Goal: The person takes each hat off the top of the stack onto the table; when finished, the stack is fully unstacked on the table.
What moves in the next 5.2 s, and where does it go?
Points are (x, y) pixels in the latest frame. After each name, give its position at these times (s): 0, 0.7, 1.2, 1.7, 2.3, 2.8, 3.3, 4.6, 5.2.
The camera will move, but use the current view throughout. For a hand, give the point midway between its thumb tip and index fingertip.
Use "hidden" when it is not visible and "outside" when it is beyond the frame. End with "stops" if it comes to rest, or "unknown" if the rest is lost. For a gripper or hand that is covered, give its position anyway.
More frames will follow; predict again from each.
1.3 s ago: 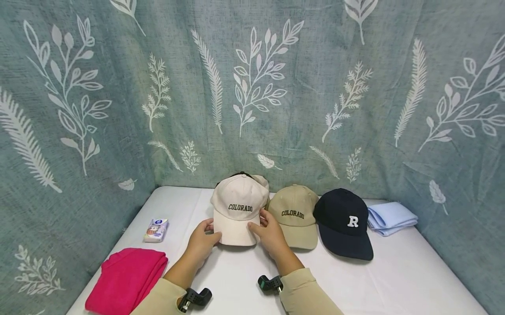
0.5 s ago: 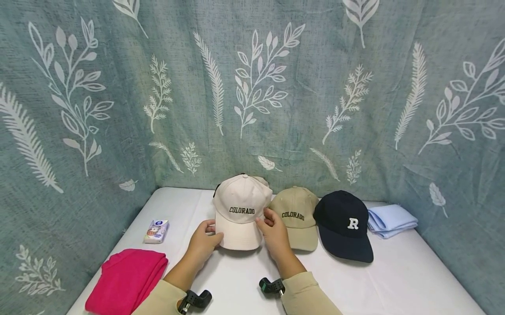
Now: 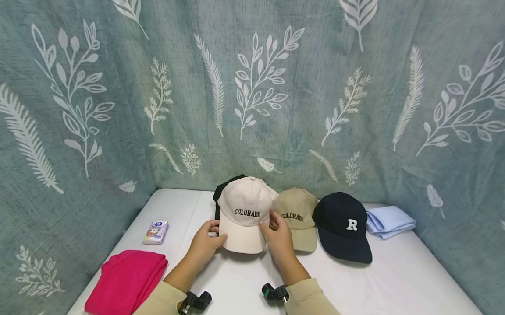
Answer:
cream COLORADO cap: (245, 214) (255, 217) (261, 222) (271, 227) (285, 236) (300, 243) (312, 246) (352, 268) (363, 275)
left hand: (231, 226) (237, 228) (243, 233) (251, 235) (264, 245) (276, 250) (287, 253) (324, 271) (335, 281)
right hand: (271, 213) (283, 213) (292, 215) (300, 218) (313, 224) (326, 231) (339, 235) (380, 255) (392, 264)

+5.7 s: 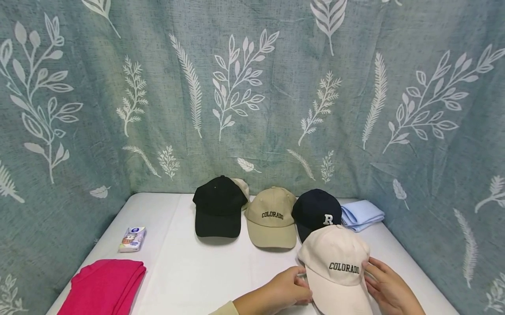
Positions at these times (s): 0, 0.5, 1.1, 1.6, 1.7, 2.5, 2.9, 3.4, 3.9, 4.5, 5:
left hand: (314, 278) (318, 283) (317, 285) (311, 279) (310, 277) (282, 263) (266, 257) (244, 250) (226, 237) (204, 228) (201, 224)
right hand: (367, 254) (372, 258) (371, 260) (377, 247) (376, 245) (311, 233) (283, 238) (261, 238) (254, 230) (248, 224) (245, 215)

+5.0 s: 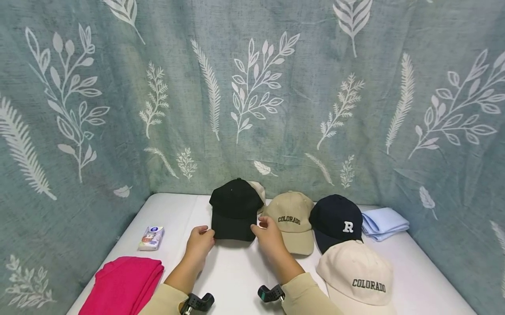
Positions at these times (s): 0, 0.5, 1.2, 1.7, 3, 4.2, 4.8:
plain black cap: (235, 209) (235, 208) (235, 210) (235, 211) (243, 221) (266, 231) (278, 243)
left hand: (217, 226) (220, 225) (222, 225) (221, 227) (233, 239) (251, 249) (263, 260)
right hand: (261, 218) (260, 220) (256, 222) (257, 221) (266, 225) (291, 231) (305, 241)

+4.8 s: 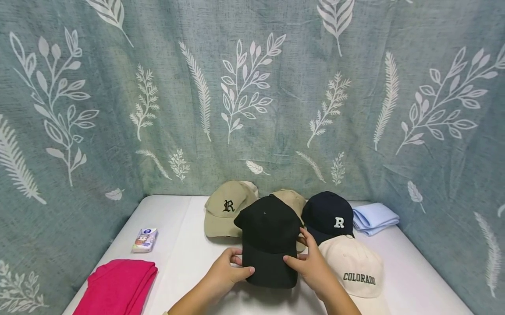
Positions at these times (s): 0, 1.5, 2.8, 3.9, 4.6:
plain black cap: (269, 240) (284, 265) (286, 268) (276, 246) (276, 246)
left hand: (255, 257) (267, 279) (267, 280) (243, 254) (211, 230)
right hand: (296, 238) (311, 264) (314, 263) (286, 228) (248, 212)

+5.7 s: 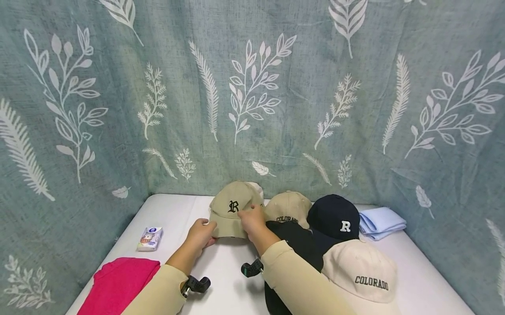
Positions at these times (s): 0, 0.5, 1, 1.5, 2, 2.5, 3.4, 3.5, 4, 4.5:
khaki cap with gothic R: (233, 210) (233, 210) (233, 210) (233, 211) (228, 208) (228, 209) (224, 229) (224, 232) (225, 246) (224, 261)
left hand: (218, 219) (222, 222) (223, 223) (222, 224) (219, 224) (216, 223) (214, 241) (213, 244) (211, 258) (208, 274)
right hand: (252, 206) (254, 212) (252, 212) (249, 212) (246, 207) (246, 207) (243, 226) (243, 229) (244, 244) (243, 259)

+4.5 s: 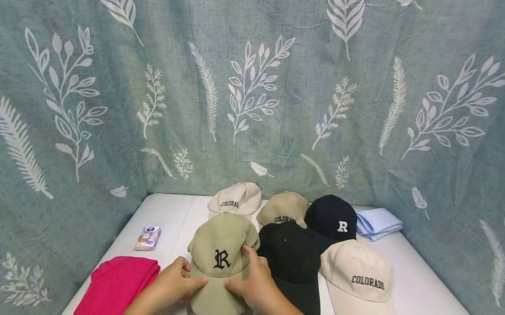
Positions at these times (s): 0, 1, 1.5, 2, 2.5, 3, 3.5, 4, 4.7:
khaki cap with gothic R: (222, 261) (220, 273) (222, 274) stops
left hand: (206, 273) (203, 288) (207, 287) (208, 288) (200, 265) (205, 223) (202, 213) (216, 204) (231, 203)
right hand: (241, 258) (240, 272) (243, 270) (252, 261) (263, 236) (257, 205) (250, 196) (245, 200) (246, 208)

